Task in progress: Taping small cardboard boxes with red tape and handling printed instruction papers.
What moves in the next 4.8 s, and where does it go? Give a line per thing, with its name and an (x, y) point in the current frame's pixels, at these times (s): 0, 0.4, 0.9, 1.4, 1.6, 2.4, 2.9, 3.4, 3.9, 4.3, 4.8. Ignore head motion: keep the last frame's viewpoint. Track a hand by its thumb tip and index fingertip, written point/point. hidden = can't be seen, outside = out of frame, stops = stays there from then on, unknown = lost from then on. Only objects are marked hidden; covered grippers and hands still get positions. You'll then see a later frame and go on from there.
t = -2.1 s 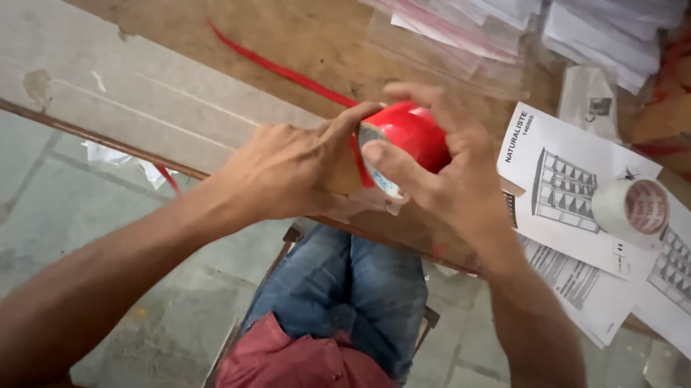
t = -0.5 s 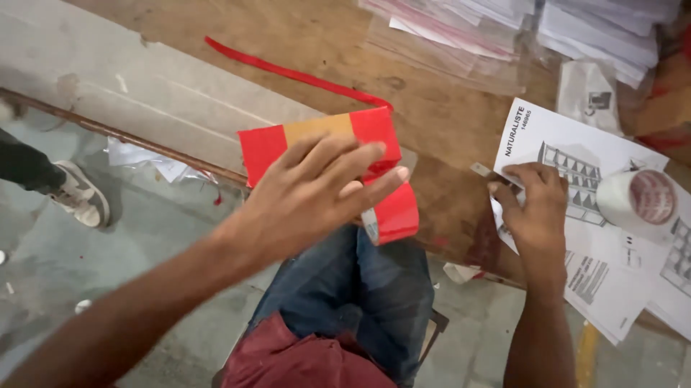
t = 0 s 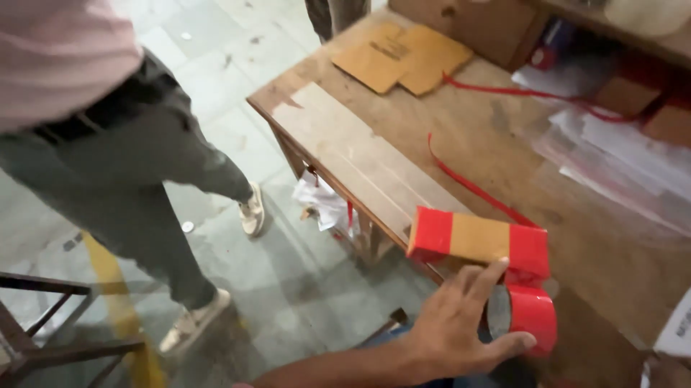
small red-taped cardboard box with ribbon: (479, 245) (479, 245) (494, 235) (499, 233) stops
thin metal cutter blade: hidden hidden hidden (629, 353) (590, 288) (555, 280) (543, 276) (526, 268) (553, 284) (555, 284) (549, 285)
left hand: (529, 345)/(499, 262) (536, 344)/(512, 259) (532, 330)/(528, 276) (542, 330)/(543, 283) (550, 345)/(547, 286) (544, 352)/(544, 292) (541, 351)/(539, 292) (539, 356)/(539, 293) (537, 359)/(542, 296) (538, 359)/(543, 298) (536, 366)/(540, 301)

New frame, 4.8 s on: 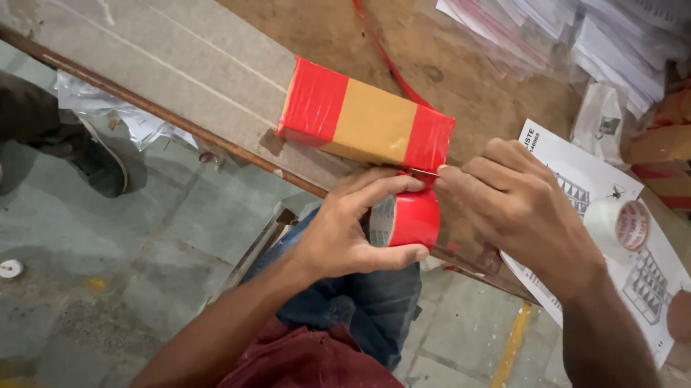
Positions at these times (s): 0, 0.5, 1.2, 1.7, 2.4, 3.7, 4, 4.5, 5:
red tape roll: (405, 221) (401, 226) (355, 253) (373, 227) (392, 207) (378, 218) (372, 215) (384, 211) (384, 211)
small red-taped cardboard box with ribbon: (367, 119) (367, 119) (366, 106) (394, 120) (394, 120) (394, 120) (393, 125) (401, 129) (434, 121)
thin metal cutter blade: (425, 171) (479, 136) (476, 148) (471, 163) (471, 163) (471, 163) (471, 163) (475, 168) (478, 187)
left hand: (420, 256)/(417, 187) (411, 262)/(412, 192) (373, 296)/(363, 228) (378, 244)/(379, 216) (371, 133)/(332, 57) (323, 122)/(322, 94) (350, 178)/(360, 115) (355, 161)/(375, 118) (363, 190)/(351, 120)
right hand: (460, 200)/(444, 170) (488, 155)/(487, 141) (395, 146)/(396, 84) (373, 292)/(400, 222) (382, 230)/(412, 224) (370, 206)/(408, 230) (370, 209)/(404, 231) (455, 200)/(480, 153) (424, 236)/(481, 190)

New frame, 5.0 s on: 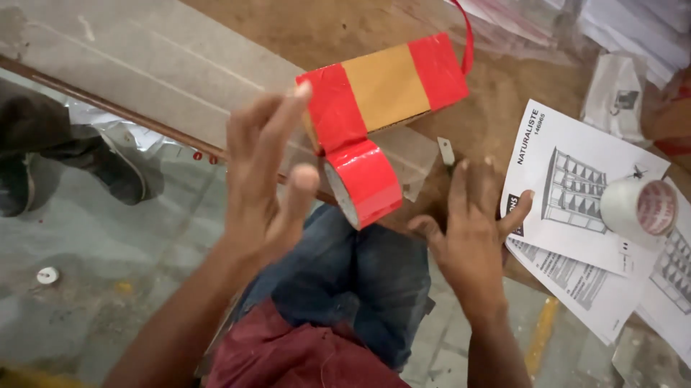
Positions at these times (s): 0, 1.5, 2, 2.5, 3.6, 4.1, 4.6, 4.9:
red tape roll: (364, 186) (360, 184) (360, 182) (350, 177) (354, 197) stops
small red-taped cardboard box with ribbon: (383, 91) (357, 95) (357, 93) (343, 94) (359, 97) (355, 91) stops
thin metal cutter blade: (448, 158) (322, 154) (333, 147) (302, 45) (256, 55) (333, 127) (326, 140) (322, 136)
left hand: (315, 169)/(301, 99) (366, 220)/(318, 128) (366, 220)/(322, 134) (354, 208)/(293, 129) (353, 207)/(327, 155) (355, 216)/(325, 159) (349, 215)/(320, 157) (350, 219)/(322, 161)
right hand: (409, 217)/(466, 165) (372, 127)/(369, 125) (402, 138)/(367, 126) (347, 29)/(348, 33) (294, 28)/(291, 29) (381, 116)/(376, 118) (373, 139)/(356, 133) (366, 153)/(342, 141)

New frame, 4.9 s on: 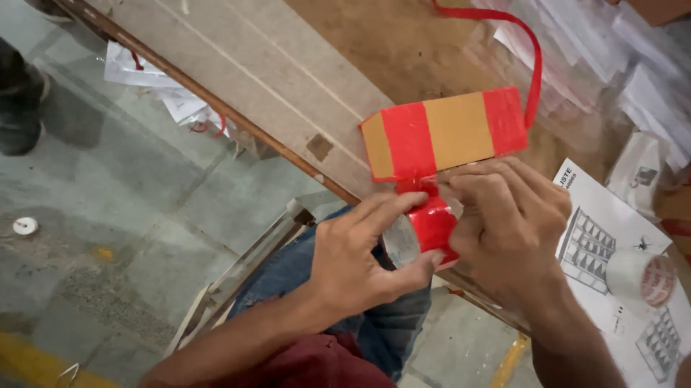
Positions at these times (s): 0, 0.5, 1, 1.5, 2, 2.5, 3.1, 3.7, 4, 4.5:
red tape roll: (423, 234) (420, 238) (424, 248) (415, 255) (413, 257) (412, 260) (415, 263) (415, 260) (420, 262) (425, 270)
small red-taped cardboard box with ribbon: (446, 133) (446, 133) (446, 133) (466, 125) (462, 120) (460, 121) (451, 115) (454, 115) (460, 115) (460, 115)
thin metal cutter blade: (434, 177) (422, 178) (507, 184) hidden hidden hidden (486, 178) stops
left hand: (432, 260)/(418, 196) (432, 267)/(419, 200) (425, 278)/(417, 213) (416, 283)/(414, 218) (414, 286)/(413, 222) (414, 289)/(414, 226) (416, 291)/(415, 229) (415, 291)/(416, 227) (417, 294)/(417, 231) (421, 299)/(420, 237)
right hand: (466, 202)/(457, 189) (476, 178)/(478, 173) (539, 181)/(555, 168) (419, 167)/(422, 97) (424, 183)/(420, 86) (414, 170)/(387, 135) (449, 162)/(461, 70) (428, 165)/(440, 85) (448, 156)/(456, 111) (465, 164)/(478, 133)

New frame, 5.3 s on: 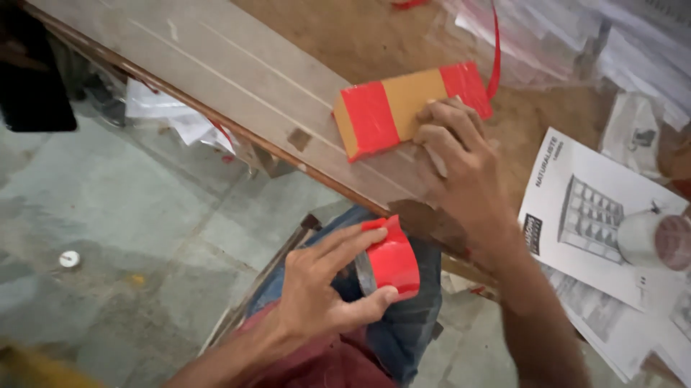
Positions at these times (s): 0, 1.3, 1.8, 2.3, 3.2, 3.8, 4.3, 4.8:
red tape roll: (388, 262) (416, 224) (416, 217) (486, 265) (491, 298) (498, 304) (487, 306) (487, 306)
small red-taped cardboard box with ribbon: (413, 109) (674, 44) hidden hidden hidden hidden hidden outside
left hand: (391, 293)/(381, 232) (388, 261)/(384, 199) (388, 258)/(385, 197) (445, 311)/(458, 244) (462, 312)/(428, 237) (448, 309)/(431, 241) (404, 288)/(393, 220) (338, 264)/(348, 228)
right hand: (423, 145)/(428, 133) (639, 75)/(659, 97) (655, 43)/outside (469, 270)/(460, 226) (490, 271)/(499, 267) (494, 261)/(527, 246) (613, 251)/(637, 248) unknown

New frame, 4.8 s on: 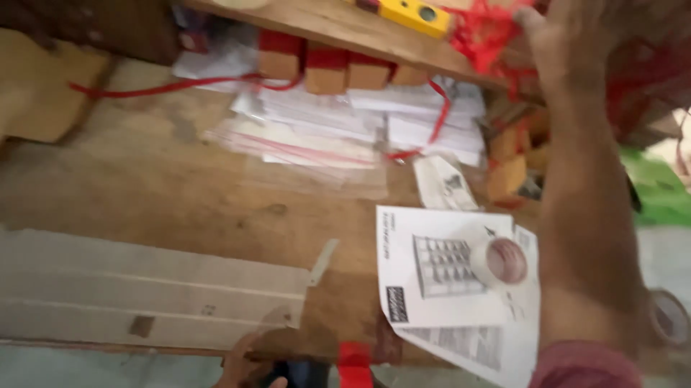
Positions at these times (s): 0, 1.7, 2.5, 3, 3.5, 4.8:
larger red-taped cardboard box with ribbon: hidden (185, 291) (151, 322) (161, 331) (246, 298) (256, 257)
left hand: (281, 377)/(279, 336) (234, 336)/(214, 282) (183, 359)/(161, 303) (84, 351)/(116, 302) (216, 308)/(223, 286) (254, 319)/(222, 274)

